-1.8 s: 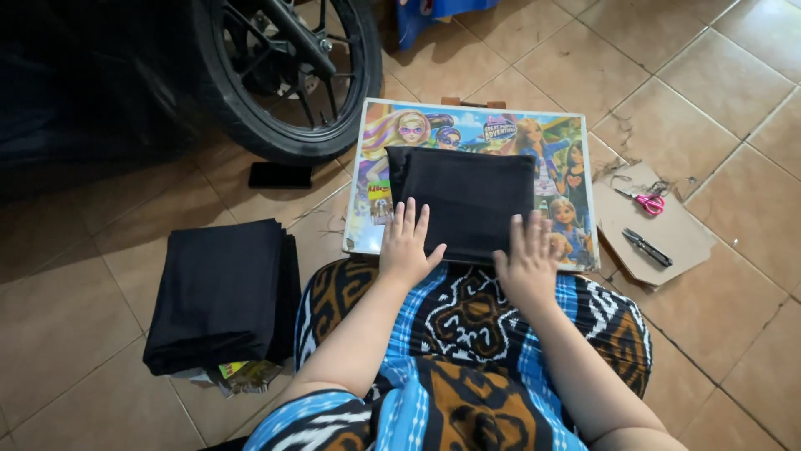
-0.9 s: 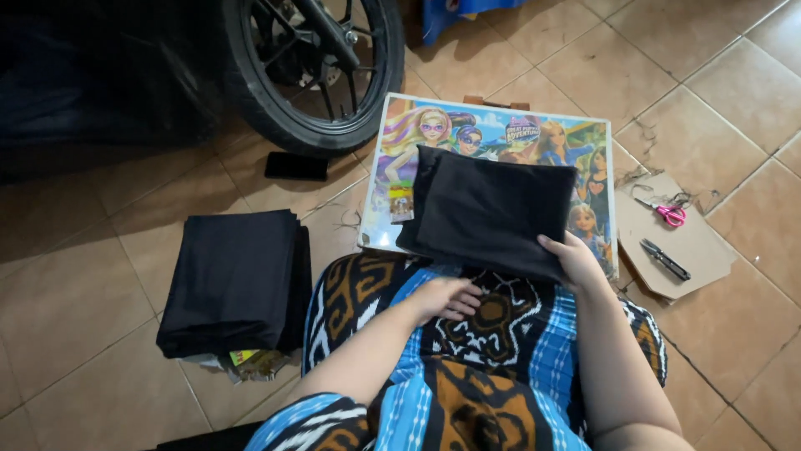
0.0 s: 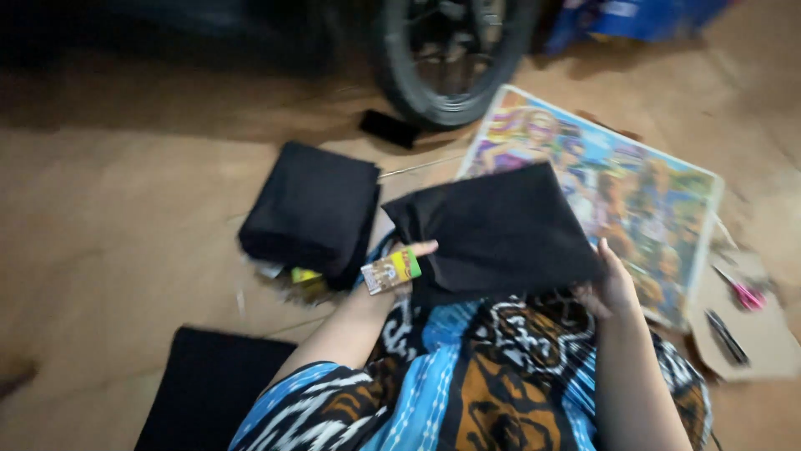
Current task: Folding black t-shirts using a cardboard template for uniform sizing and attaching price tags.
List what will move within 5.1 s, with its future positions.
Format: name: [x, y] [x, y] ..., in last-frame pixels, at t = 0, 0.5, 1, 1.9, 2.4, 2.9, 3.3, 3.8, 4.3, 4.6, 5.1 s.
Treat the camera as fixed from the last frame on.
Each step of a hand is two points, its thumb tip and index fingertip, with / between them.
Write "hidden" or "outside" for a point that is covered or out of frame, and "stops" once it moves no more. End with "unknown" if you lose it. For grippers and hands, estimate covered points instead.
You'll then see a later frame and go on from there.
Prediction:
folded black t-shirt with price tag: [494, 234] [307, 203] [308, 207] [306, 210] [308, 205] [311, 183] [312, 194] [302, 194] [307, 188] [298, 188] [256, 195]
stack of folded black t-shirts: [312, 213] [312, 213] [312, 213] [312, 213] [312, 213] [312, 213] [312, 213] [312, 213] [309, 203] [301, 204] [262, 209]
left hand: [440, 235]/[433, 244] [296, 238]/[296, 255] [293, 247]/[291, 263] [334, 249]/[282, 211] [335, 245]/[285, 209] [346, 209]/[307, 176] [361, 248]/[330, 201] [364, 223]/[351, 190] [373, 230]/[380, 220] [371, 232]/[374, 218] [334, 227]/[337, 212]
right hand: [605, 247]/[580, 244] [497, 265]/[473, 262] [489, 266]/[471, 261] [482, 277]/[473, 273] [477, 278]/[467, 271] [511, 286]/[511, 291] [502, 283]/[496, 286] [494, 292]/[486, 290] [498, 293]/[489, 290] [497, 291]/[489, 289] [490, 288]/[487, 297]

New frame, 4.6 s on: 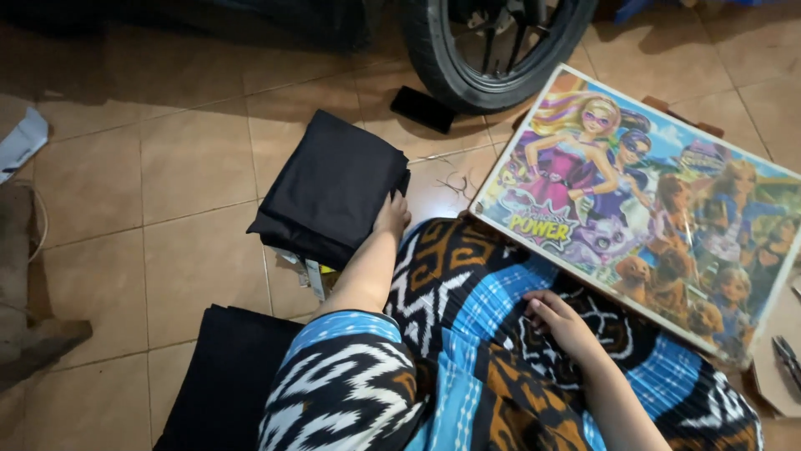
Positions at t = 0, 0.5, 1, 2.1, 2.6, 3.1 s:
folded black t-shirt with price tag: [332, 178] [290, 184] [235, 176] [216, 184] [222, 186] [233, 191]
stack of folded black t-shirts: [334, 194] [290, 194] [235, 184] [217, 191] [228, 195] [243, 203]
left hand: [404, 225]/[407, 210] [367, 218]/[370, 203] [318, 209]/[323, 193] [199, 196]/[160, 195] [211, 209]/[172, 214] [219, 196]/[181, 199]

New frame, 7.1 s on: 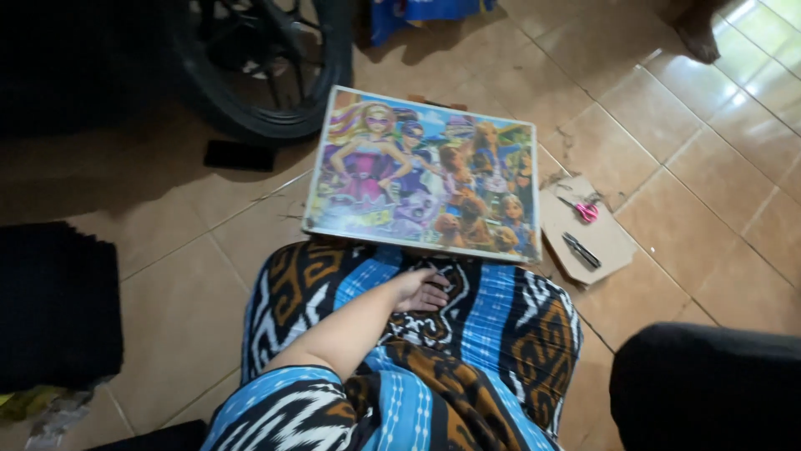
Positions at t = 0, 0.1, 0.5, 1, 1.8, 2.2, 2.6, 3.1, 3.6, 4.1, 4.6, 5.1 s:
pile of unfolded black t-shirts: hidden [693, 355] [597, 120] [392, 184] [391, 180] [392, 174] [389, 174] [442, 195] [437, 197] stops
left hand: [434, 269]/[447, 282] [436, 267]/[449, 276] [340, 207]/[381, 204] [287, 211]/[338, 202] [342, 210]/[328, 207] [336, 208]/[330, 213] [339, 204]/[313, 196] [324, 189]/[305, 182] [313, 190]/[297, 181] [304, 201]/[270, 165] [358, 180]/[346, 148] [355, 181]/[343, 145]

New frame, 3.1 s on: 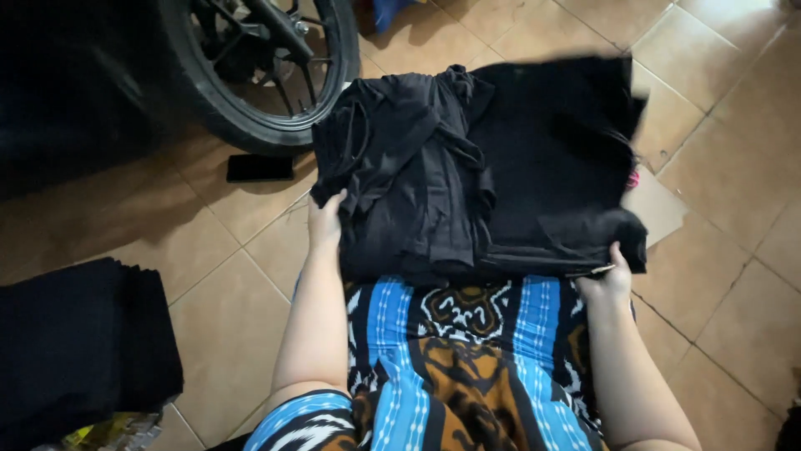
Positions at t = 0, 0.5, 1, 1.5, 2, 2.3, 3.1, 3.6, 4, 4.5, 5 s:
pile of unfolded black t-shirts: [476, 175] [468, 178] [469, 189] [467, 184] [470, 182] [454, 181] [455, 190] [452, 179] [465, 186] [468, 193] [472, 201]
left hand: [348, 184]/[327, 178] [336, 186]/[317, 178] [332, 202]/[291, 168] [384, 171]/[367, 137] [381, 172]/[364, 133] [382, 171]/[366, 132] [377, 173]/[364, 132] [376, 176]/[362, 136] [379, 200]/[365, 174] [382, 226]/[370, 201] [418, 258]/[401, 228]
right hand: [620, 235]/[600, 231] [610, 233]/[595, 232] [653, 230]/[696, 211] [525, 155]/[539, 133] [487, 147]/[476, 127] [556, 93]/[555, 76] [587, 104]/[586, 105] [563, 83]/[553, 83] [476, 210]/[481, 196] [456, 252]/[455, 202] [419, 304]/[423, 237]

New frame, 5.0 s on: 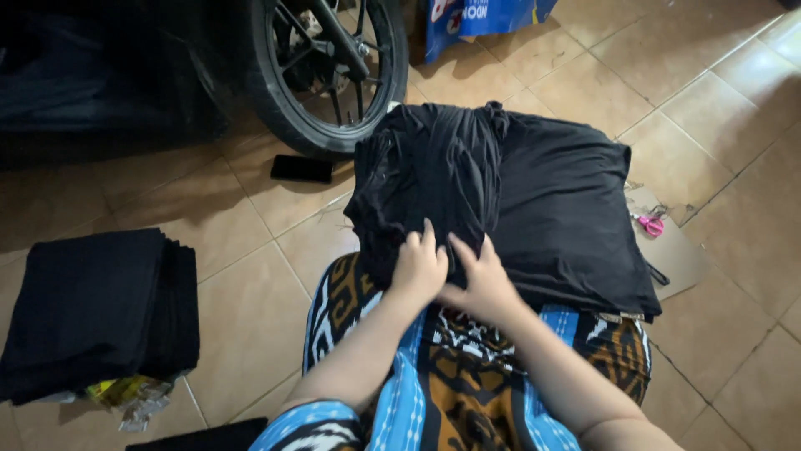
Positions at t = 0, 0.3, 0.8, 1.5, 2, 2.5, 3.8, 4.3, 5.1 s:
pile of unfolded black t-shirts: [498, 207] [502, 209] [497, 201] [481, 203] [492, 205] [499, 207] [503, 197] [491, 198] [490, 199]
left hand: [441, 252]/[429, 223] [456, 268]/[457, 239] [460, 263]/[459, 238] [453, 237]/[434, 195] [455, 237]/[437, 196] [459, 250]/[450, 205] [537, 231]/[540, 194] [382, 144]/[379, 122] [391, 106]/[371, 92]
right hand: [437, 294]/[449, 233] [456, 292]/[471, 230] [490, 268]/[487, 236] outside [453, 174]/[485, 141] [449, 185]/[509, 162] [530, 209]/[535, 183] [520, 214]/[533, 191] [517, 212]/[527, 189]

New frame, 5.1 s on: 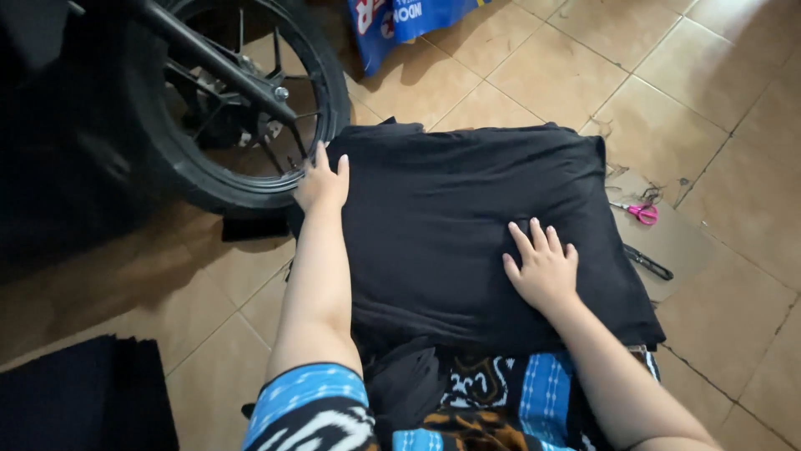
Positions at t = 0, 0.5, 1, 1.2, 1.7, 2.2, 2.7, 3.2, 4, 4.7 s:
pile of unfolded black t-shirts: [473, 238] [456, 237] [457, 240] [457, 243] [451, 229] [450, 221] [455, 224] [460, 232] [469, 241] [471, 235]
left hand: [344, 157]/[320, 144] [362, 141]/[331, 154] [367, 148]/[336, 153] [377, 145]/[341, 159] [352, 130]/[328, 128] [326, 108]/[317, 128] [383, 222]/[366, 191] [345, 268]/[292, 254] [346, 301]/[337, 289] [322, 268]/[311, 258]
right hand: [505, 256]/[512, 225] [508, 135]/[515, 134] [502, 154]/[527, 140] [506, 164]/[527, 150] [499, 147]/[513, 135] [502, 121]/[518, 125] [537, 203]/[551, 177] [587, 260]/[600, 257] [605, 283]/[596, 268] [509, 272]/[506, 251]

